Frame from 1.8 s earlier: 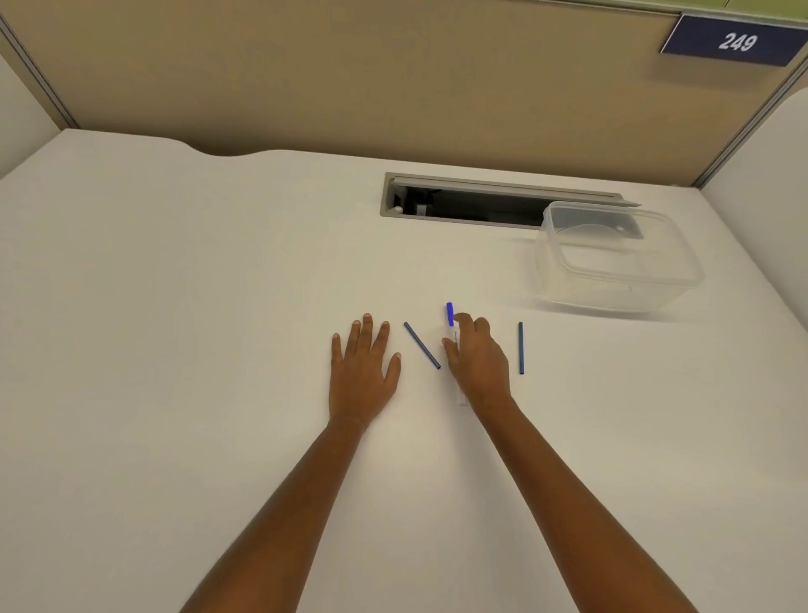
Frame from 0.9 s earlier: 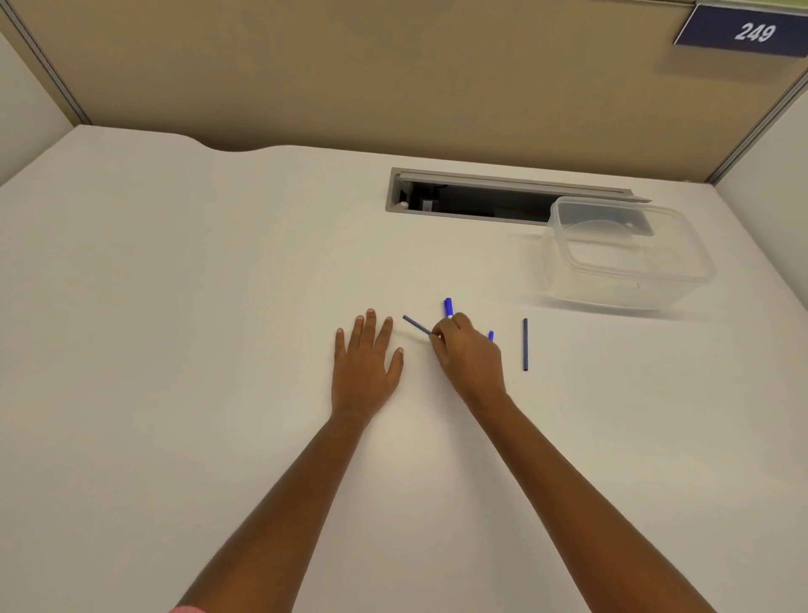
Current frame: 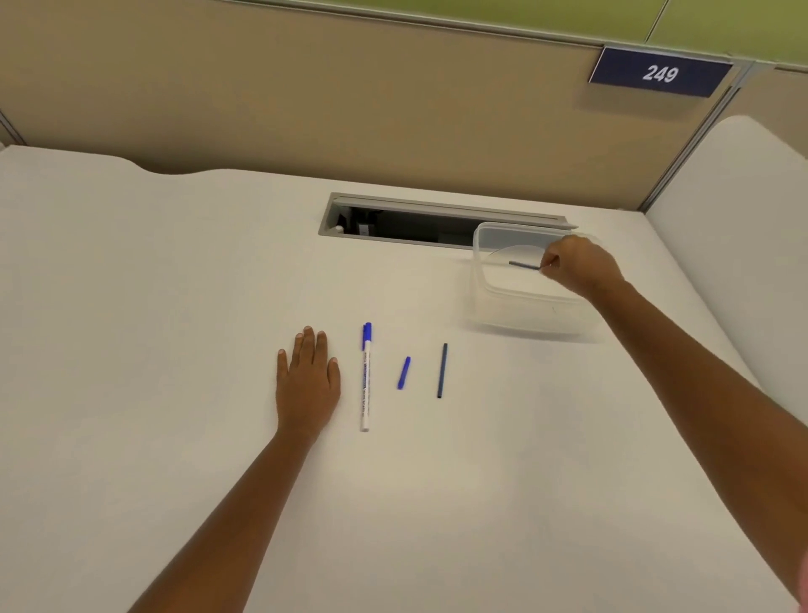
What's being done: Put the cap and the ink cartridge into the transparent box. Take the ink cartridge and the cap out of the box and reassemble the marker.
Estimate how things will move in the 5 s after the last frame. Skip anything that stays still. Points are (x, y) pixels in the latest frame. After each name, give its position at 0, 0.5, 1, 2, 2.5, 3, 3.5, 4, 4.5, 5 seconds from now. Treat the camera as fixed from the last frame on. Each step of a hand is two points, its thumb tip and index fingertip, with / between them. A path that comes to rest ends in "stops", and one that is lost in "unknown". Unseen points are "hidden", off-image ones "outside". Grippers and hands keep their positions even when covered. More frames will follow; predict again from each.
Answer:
dark blue ink cartridge: (526, 267) (526, 287) (525, 306) stops
dark blue ink cartridge: (442, 370) (442, 370) (442, 370) (442, 370) (442, 370) (440, 370) (438, 370) (401, 314) (405, 316) (387, 309)
white marker with blue cap: (366, 377) (366, 377) (366, 377) (360, 366) (343, 353) (324, 339) (307, 338) (312, 340) stops
left hand: (329, 367)/(318, 356) (328, 365)/(315, 356) (328, 363)/(315, 352) (329, 382)/(322, 376) (333, 358)/(335, 343) (337, 339)/(350, 344) (327, 332)/(334, 334) stops
right hand: (553, 264)/(549, 269) (537, 292)/(536, 297) (539, 250)/(537, 252) (354, 389)/(365, 379) (356, 373)/(356, 365) (404, 355)/(398, 352) (441, 380)/(452, 365) (396, 315)/(390, 308) (401, 312)/(392, 309) (379, 324)/(369, 302)

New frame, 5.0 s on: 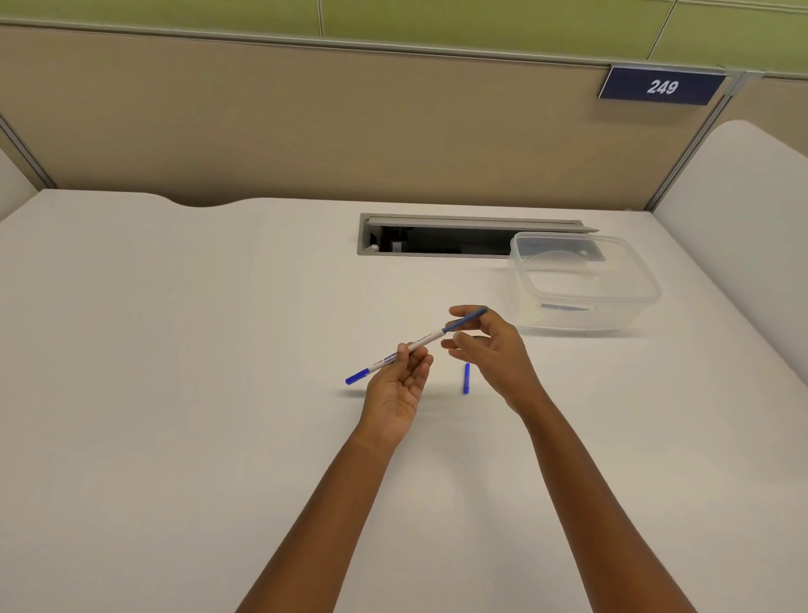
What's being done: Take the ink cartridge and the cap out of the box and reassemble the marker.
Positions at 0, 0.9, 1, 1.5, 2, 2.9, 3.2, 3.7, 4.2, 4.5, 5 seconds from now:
white marker with blue cap: (395, 356) (385, 354) (384, 353) (380, 354) (379, 351) (382, 350) (382, 352) stops
small blue end plug: (466, 378) (463, 364) (462, 354) (452, 345) (454, 347) (459, 351) (455, 353) stops
right hand: (458, 333)/(448, 314) (473, 377)/(474, 380) (472, 364)/(470, 366) (468, 350)/(463, 349) (472, 348)/(462, 343) (467, 356)/(460, 345) (465, 353)/(459, 345) (464, 358)/(457, 350) (461, 360)/(453, 356) (463, 349)/(452, 365) (463, 348)/(453, 366)

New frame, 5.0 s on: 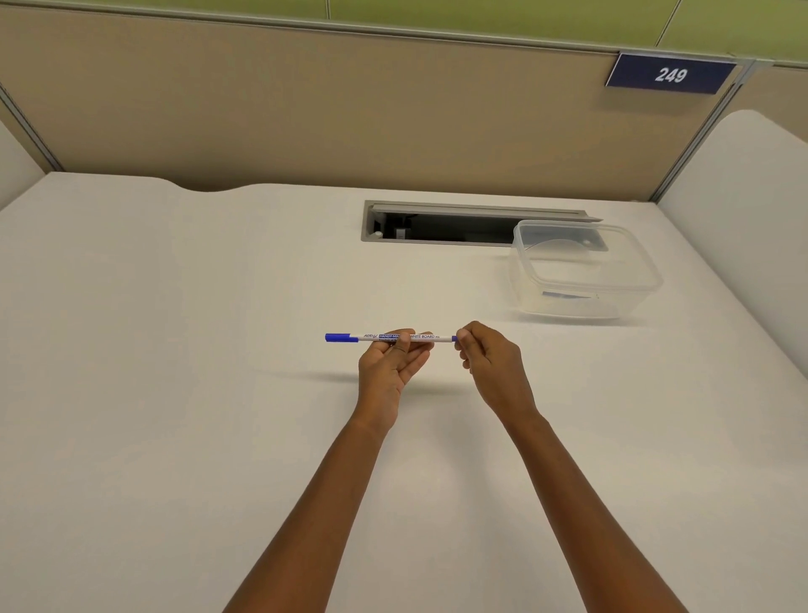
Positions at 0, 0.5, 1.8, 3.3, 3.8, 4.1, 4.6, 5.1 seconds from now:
right hand: (464, 330)/(454, 349) (463, 340)/(454, 351) (459, 339)/(453, 355) (454, 340)/(447, 356) (452, 351)/(456, 373) (454, 347)/(455, 369) (455, 347)/(448, 352) (457, 351)/(455, 368)

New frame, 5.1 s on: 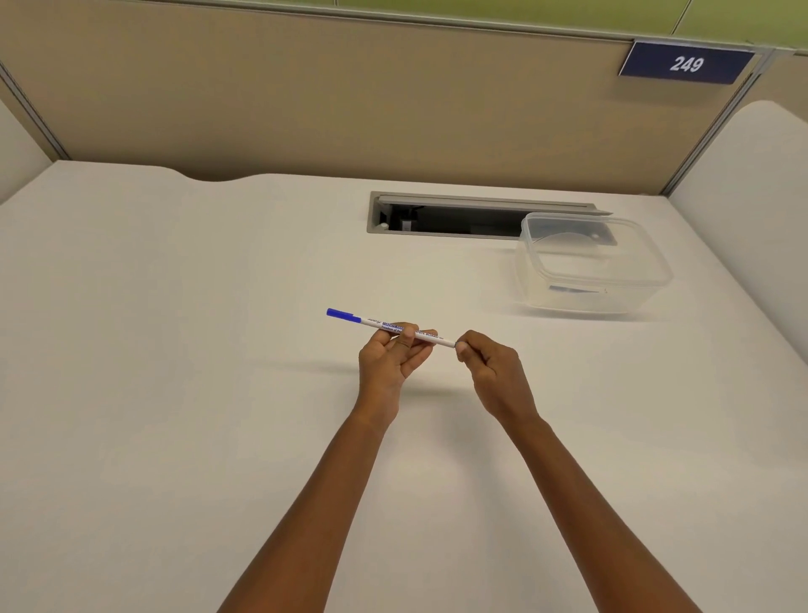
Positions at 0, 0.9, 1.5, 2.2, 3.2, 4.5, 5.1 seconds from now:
right hand: (463, 344)/(461, 361) (464, 340)/(456, 347) (469, 327)/(451, 356) (466, 332)/(459, 345) (457, 342)/(448, 346) (464, 338)/(456, 343) (456, 337)/(446, 360)

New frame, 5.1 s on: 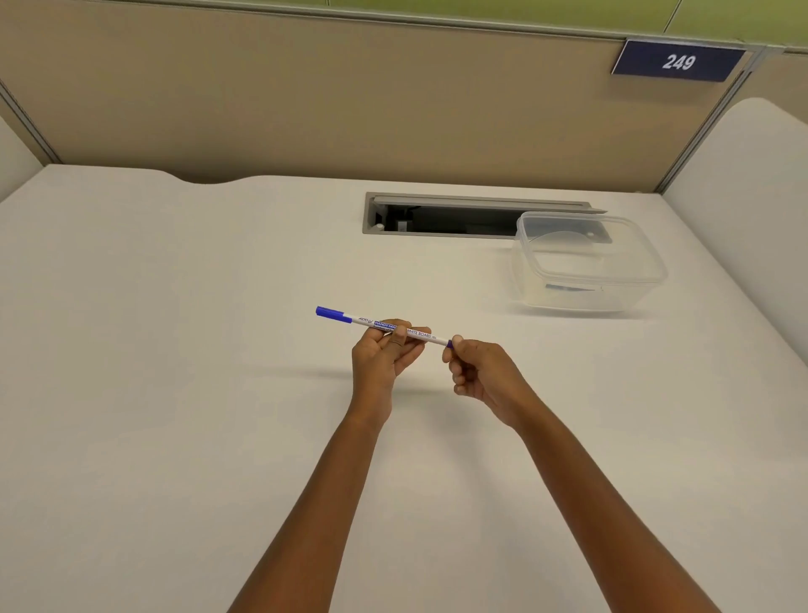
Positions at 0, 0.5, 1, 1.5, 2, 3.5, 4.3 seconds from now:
white marker with blue cap: (383, 326) (383, 330) (384, 329) (388, 331) (392, 337) (411, 342) (423, 340)
small blue end plug: (449, 344) (453, 338) hidden hidden hidden (455, 393) hidden
left hand: (404, 324)/(410, 325) (403, 325)/(412, 325) (405, 325)/(411, 325) (407, 325)/(417, 326) (412, 337)/(418, 339) (426, 346)/(431, 351) (371, 358)/(367, 378)
right hand: (453, 337)/(443, 360) (458, 339)/(448, 343) (454, 341)/(451, 359) (464, 342)/(456, 354) (459, 363)/(462, 373) (429, 362)/(427, 367) (428, 363)/(434, 365)

